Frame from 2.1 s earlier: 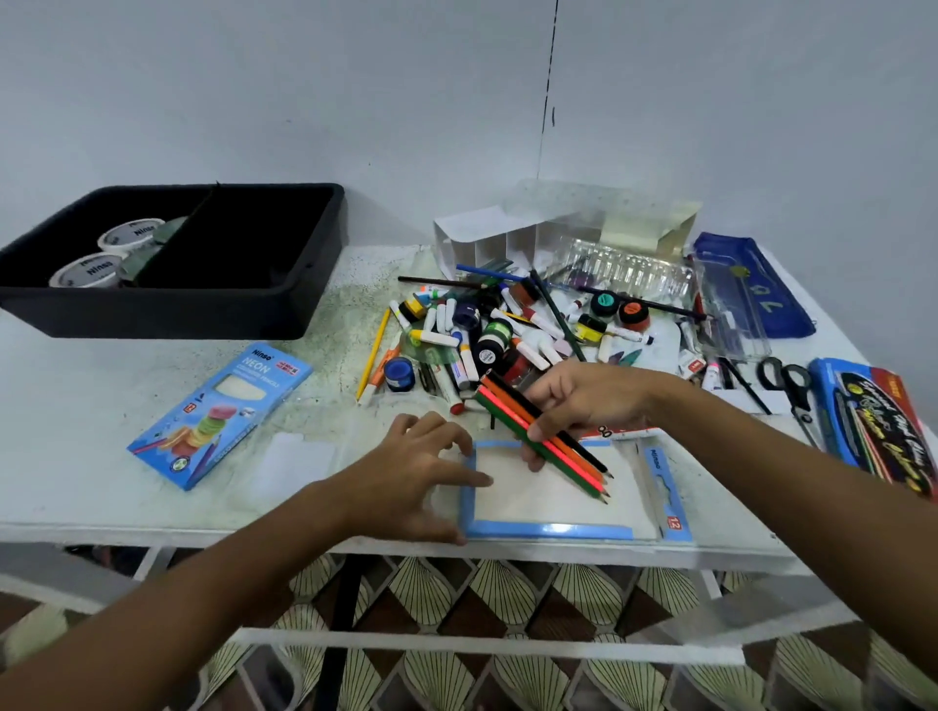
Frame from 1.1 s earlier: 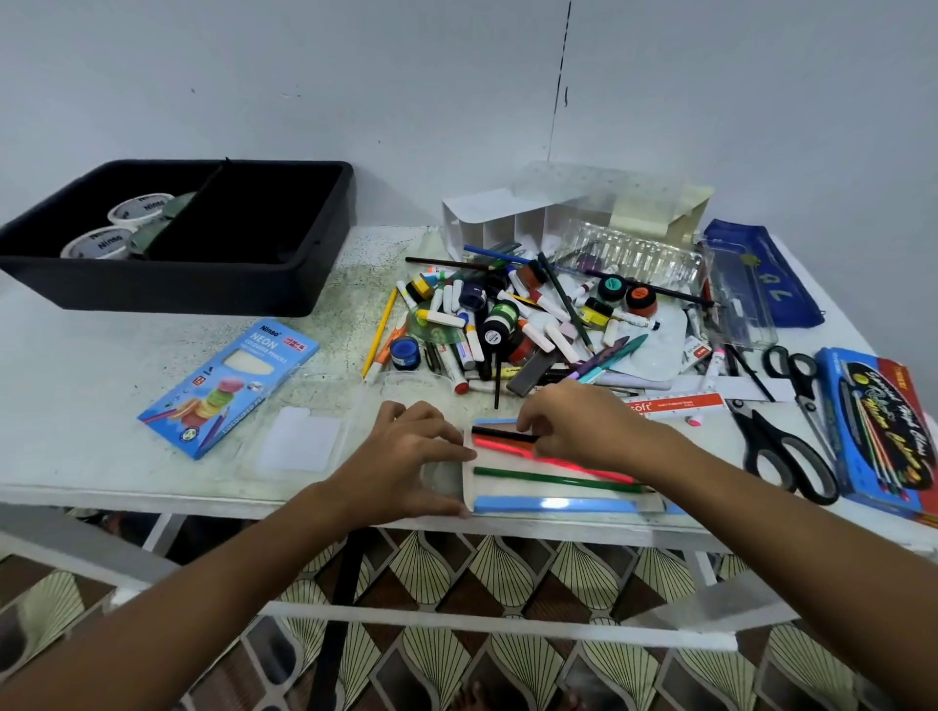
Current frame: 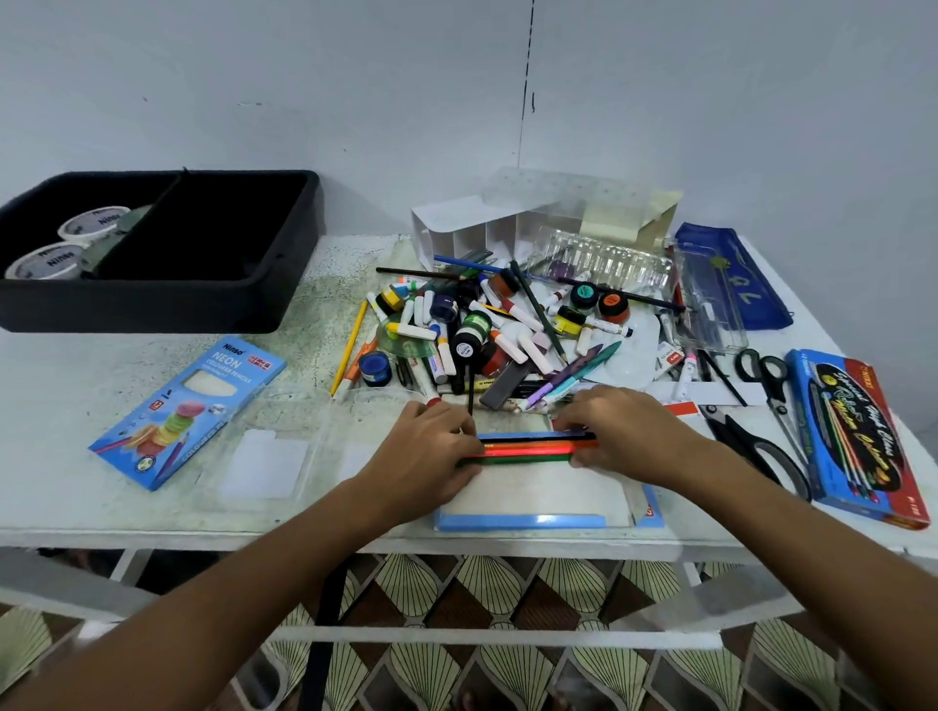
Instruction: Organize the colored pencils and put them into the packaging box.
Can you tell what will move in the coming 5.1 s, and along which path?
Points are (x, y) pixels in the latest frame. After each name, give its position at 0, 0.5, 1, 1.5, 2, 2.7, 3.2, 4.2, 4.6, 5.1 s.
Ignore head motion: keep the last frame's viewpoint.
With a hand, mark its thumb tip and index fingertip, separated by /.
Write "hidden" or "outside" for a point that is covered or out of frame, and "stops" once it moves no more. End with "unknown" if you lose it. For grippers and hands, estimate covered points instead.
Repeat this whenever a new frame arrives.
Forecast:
dark green pencil: (536, 311) (536, 311) (536, 311) (552, 290) (567, 257) (609, 216) (629, 270) (595, 289) (621, 270) (622, 288)
dark purple pencil: (621, 293) (621, 293) (621, 293) (621, 293) (621, 293) (674, 216) (673, 244) (636, 266) (665, 253) (659, 266)
red pencil: hidden hidden hidden hidden (675, 283) (675, 283) (675, 283) (682, 308) (710, 224) (660, 247)
left hand: (475, 473)/(477, 460) (492, 427)/(488, 419) (519, 340)/(515, 329) (529, 307)/(532, 278) (576, 256)/(586, 262) (644, 200)/(658, 214) (680, 239)/(696, 240) (643, 257)/(653, 256) (663, 248)/(681, 248) (672, 258)/(684, 253)
right hand: (566, 453)/(556, 427) (558, 393)/(564, 394) (554, 334)/(566, 336) (589, 292)/(591, 305) (701, 271)/(694, 271) (732, 188)/(733, 182) (705, 186)/(699, 190) (689, 292)/(677, 296) (712, 211)/(710, 211) (699, 286)/(679, 284)

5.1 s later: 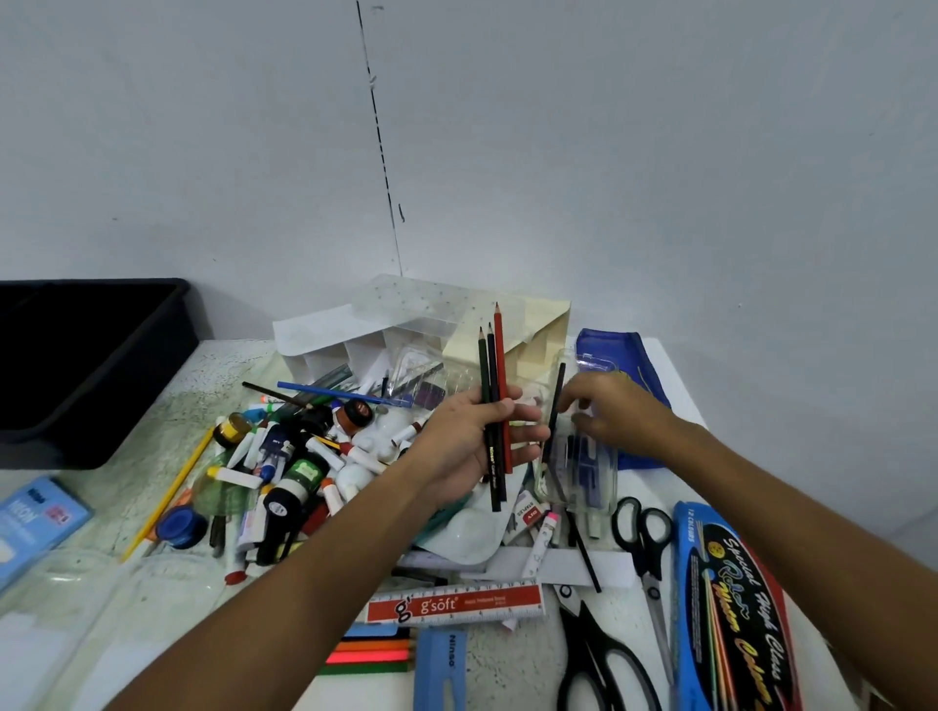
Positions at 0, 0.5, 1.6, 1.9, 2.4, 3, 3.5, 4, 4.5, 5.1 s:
dark green pencil: (488, 418) (476, 424) (474, 415) (460, 426) (358, 456) (249, 450) (222, 544) (215, 651) (271, 669) outside
dark purple pencil: (497, 413) (485, 418) (482, 410) (466, 421) (359, 457) (244, 459) (219, 552) (212, 664) (264, 680) outside
red pencil: (503, 388) (491, 393) (487, 382) (478, 404) (381, 444) (267, 457) (235, 553) (236, 670) (270, 682) outside
navy blue pencil: (553, 413) (562, 427) (543, 367) (481, 393) (369, 456) (241, 478) (205, 579) (201, 704) outside outside
left hand: (514, 403)/(529, 396) (502, 409)/(518, 399) (495, 402)/(516, 397) (485, 406)/(511, 400) (368, 462)/(396, 475) (196, 461)/(275, 491) (186, 586)/(187, 609) (171, 657)/(163, 676) outside/(219, 690) outside/(202, 682)
right hand: (579, 414)/(558, 410) (582, 431)/(555, 421) (543, 370)/(544, 364) (478, 389)/(487, 388) (362, 388)/(342, 391) (244, 414)/(227, 400) (213, 437)/(286, 327) (213, 691)/(206, 693) (262, 697)/(271, 692) outside/(290, 701)

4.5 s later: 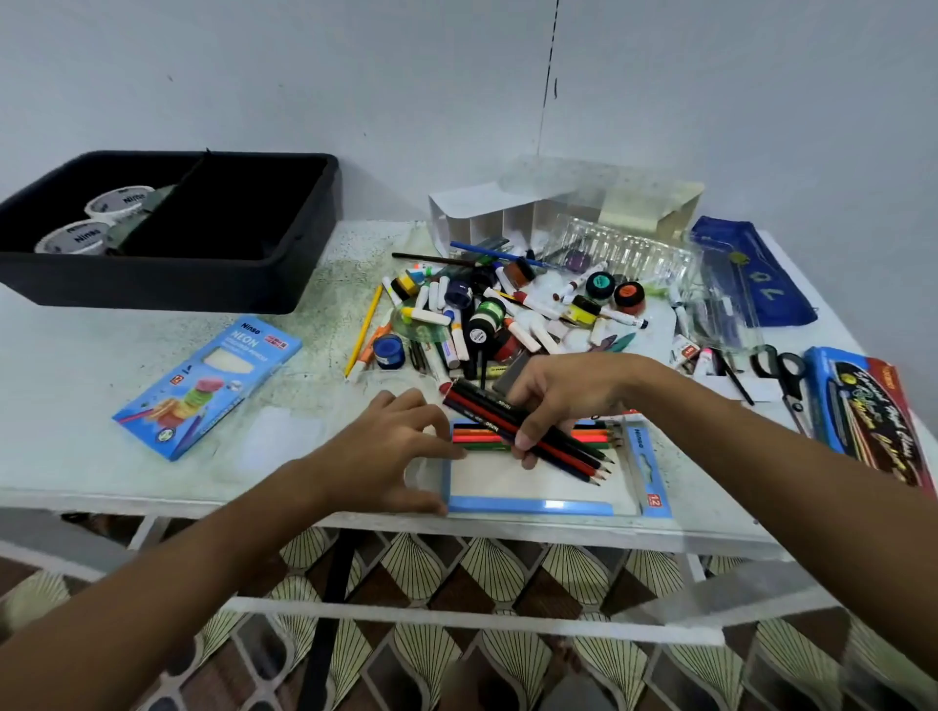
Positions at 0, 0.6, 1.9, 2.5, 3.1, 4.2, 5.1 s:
dark green pencil: (525, 427) (533, 467) (532, 472) (536, 454) stops
dark purple pencil: (525, 431) (535, 470) (532, 475) (536, 459) stops
red pencil: (525, 435) (544, 475) (532, 478) (538, 463) (533, 462) stops
navy blue pencil: (525, 443) (544, 479) (532, 486) (538, 469) (532, 470) stops
left hand: (454, 508)/(466, 452) (444, 506)/(448, 449) (491, 475)/(488, 463) (490, 469)/(488, 454) (489, 468)/(485, 463) (484, 398)/(485, 382) (473, 250)/(485, 249)
right hand: (521, 445)/(518, 448) (520, 478)/(518, 465) (563, 495)/(559, 443) (571, 471)/(562, 429) (570, 458)/(572, 455) (541, 381)/(546, 375) (553, 242)/(550, 239)

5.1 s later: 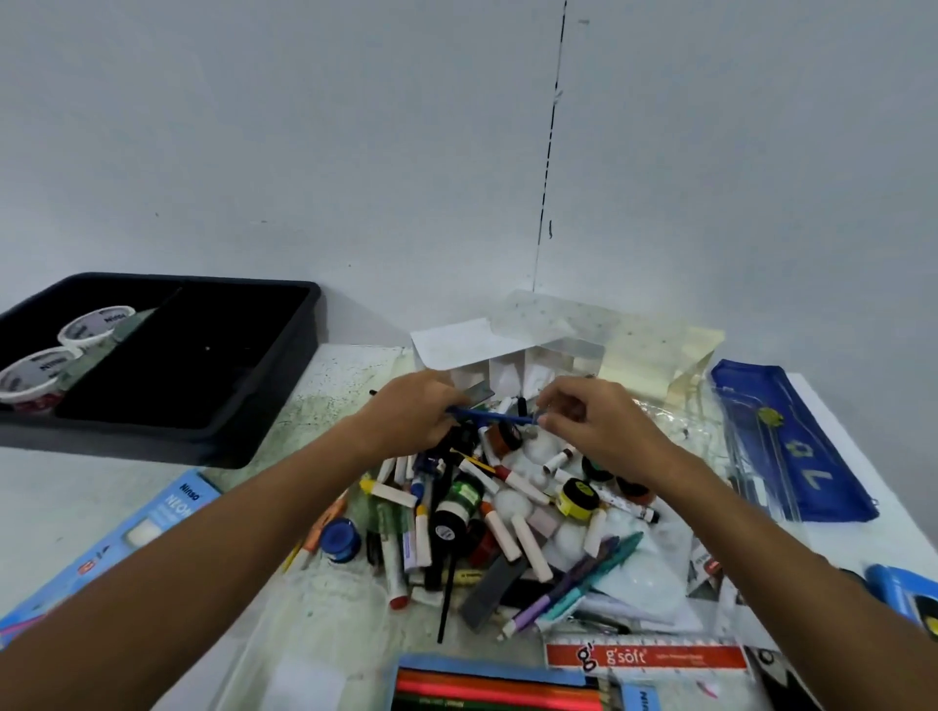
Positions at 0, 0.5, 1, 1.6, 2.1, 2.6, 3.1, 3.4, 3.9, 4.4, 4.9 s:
bright blue pencil: (491, 416) (423, 400) (349, 391) (326, 353) (262, 456) (219, 512) (247, 478) (290, 426) (405, 429) (450, 446) (428, 427)
dark brown pencil: (412, 420) (412, 420) (409, 408) (382, 362) (263, 469) (215, 533) (255, 487) (297, 434) (406, 445) (451, 460) (429, 441)
yellow pencil: (314, 503) (314, 503) (314, 503) (314, 503) (314, 503) (309, 508) (292, 451) (333, 424) (399, 449) (450, 463) (431, 443)
left hand: (450, 411)/(465, 406) (358, 409)/(374, 406) (330, 410)/(347, 402) (317, 369)/(340, 374) (263, 447)/(287, 461) (220, 511)/(243, 515) (253, 474)/(270, 473) (293, 426)/(309, 428) (417, 432)/(426, 434) (467, 445)/(481, 448) (442, 427)/(458, 428)
right hand: (540, 415)/(537, 411) (474, 393)/(466, 380) (445, 407)/(455, 400) (430, 314)/(431, 304) (334, 381)/(332, 375) (344, 451)/(328, 454) (336, 421)/(327, 415) (390, 372)/(372, 351) (427, 383)/(439, 348) (567, 466)/(556, 450) (537, 490)/(526, 475)

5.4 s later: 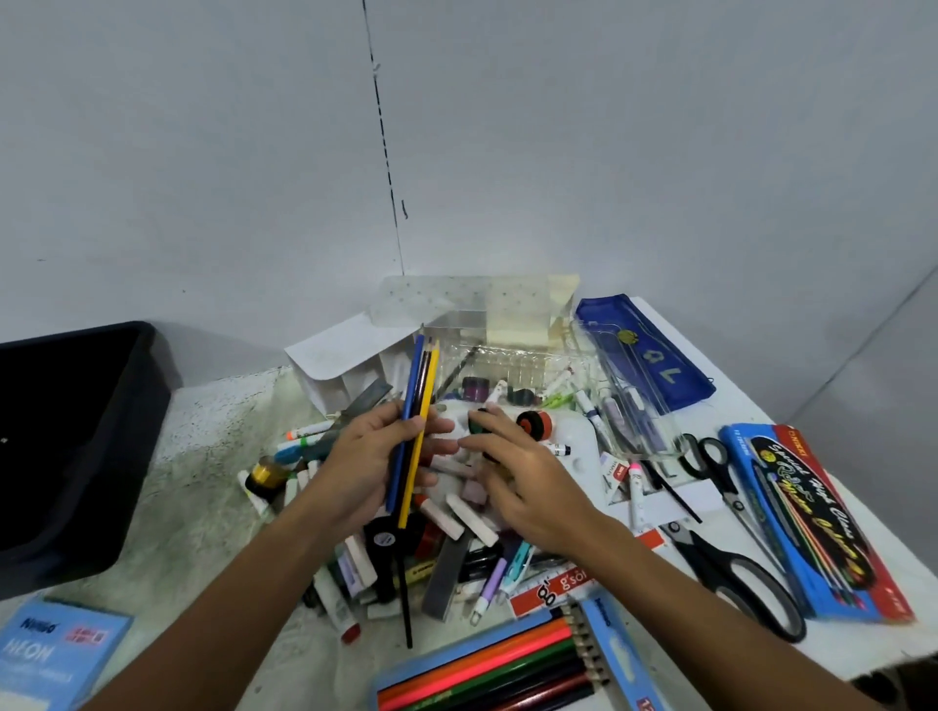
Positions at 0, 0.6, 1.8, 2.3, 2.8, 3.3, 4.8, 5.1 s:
bright blue pencil: (406, 418) (433, 418) (377, 531) (326, 509) (329, 454) (315, 428) (310, 413) (246, 432)
dark brown pencil: (413, 431) (439, 424) (384, 551) (336, 524) (341, 466) (323, 442) (320, 418) (263, 436)
yellow pencil: (419, 434) (455, 426) (398, 555) (339, 527) (346, 466) (325, 435) (322, 415) (262, 435)
olive brown pencil: (457, 371) (457, 371) (457, 371) (457, 371) (457, 371) hidden (374, 404) (373, 361)
left hand: (422, 415)/(440, 409) (451, 413)/(468, 410) (407, 532)/(427, 529) (351, 497)/(375, 492) (350, 451)/(373, 443) (336, 429)/(358, 423) (353, 404)/(359, 418) (292, 410)/(298, 416)
right hand: (479, 459)/(458, 440) (551, 447)/(531, 429) (386, 485)/(373, 483) (438, 375)/(425, 352) (469, 382)/(456, 377) (442, 404)/(423, 406) (372, 407)/(374, 398) (368, 395)/(380, 410)

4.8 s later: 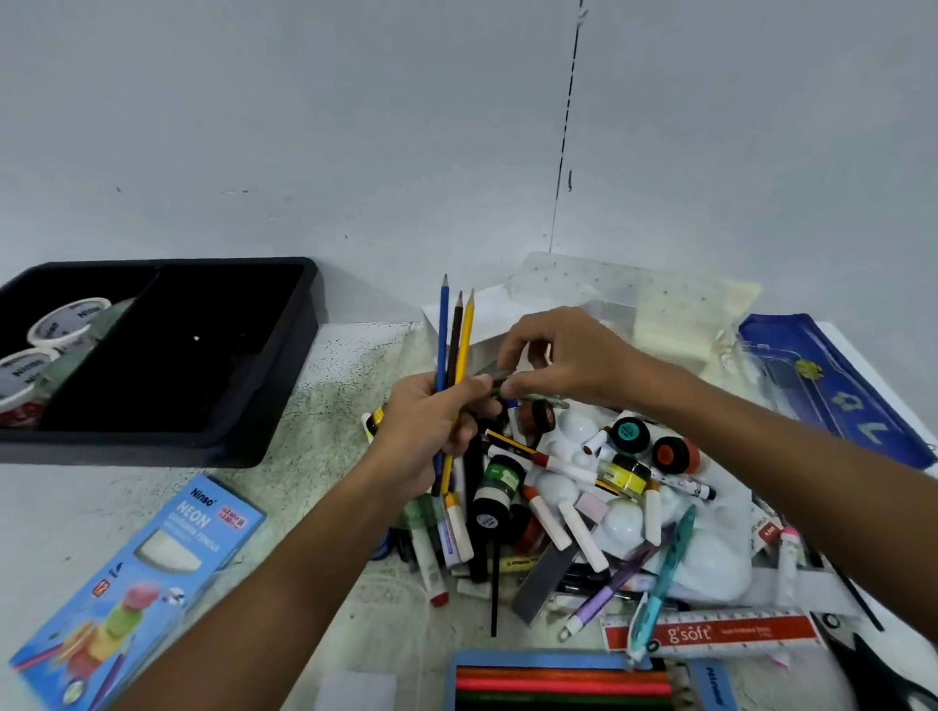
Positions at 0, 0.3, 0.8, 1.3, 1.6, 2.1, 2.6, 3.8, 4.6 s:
bright blue pencil: (441, 378) (382, 383) (407, 428) (457, 440) (473, 494) (550, 519) (572, 572) outside outside
dark brown pencil: (450, 386) (395, 390) (416, 434) (465, 459) (477, 512) (560, 524) (582, 577) outside outside
yellow pencil: (459, 387) (402, 389) (424, 433) (475, 458) (489, 511) (567, 534) (592, 580) outside outside
olive brown pencil: (498, 381) (506, 342) (520, 354) (502, 427) (512, 508) (589, 562) (621, 617) outside outside
left hand: (484, 379)/(486, 395) (426, 371)/(429, 378) (443, 409)/(459, 415) (499, 443)/(517, 456) (522, 503)/(541, 513) (436, 497)/(515, 497) (579, 673)/(576, 684) outside outside
right hand: (502, 387)/(506, 379) (502, 375)/(511, 393) (513, 324)/(492, 328) (475, 375)/(452, 413) (472, 439)/(448, 440) (569, 499)/(541, 469) (578, 529)/(559, 486) outside outside

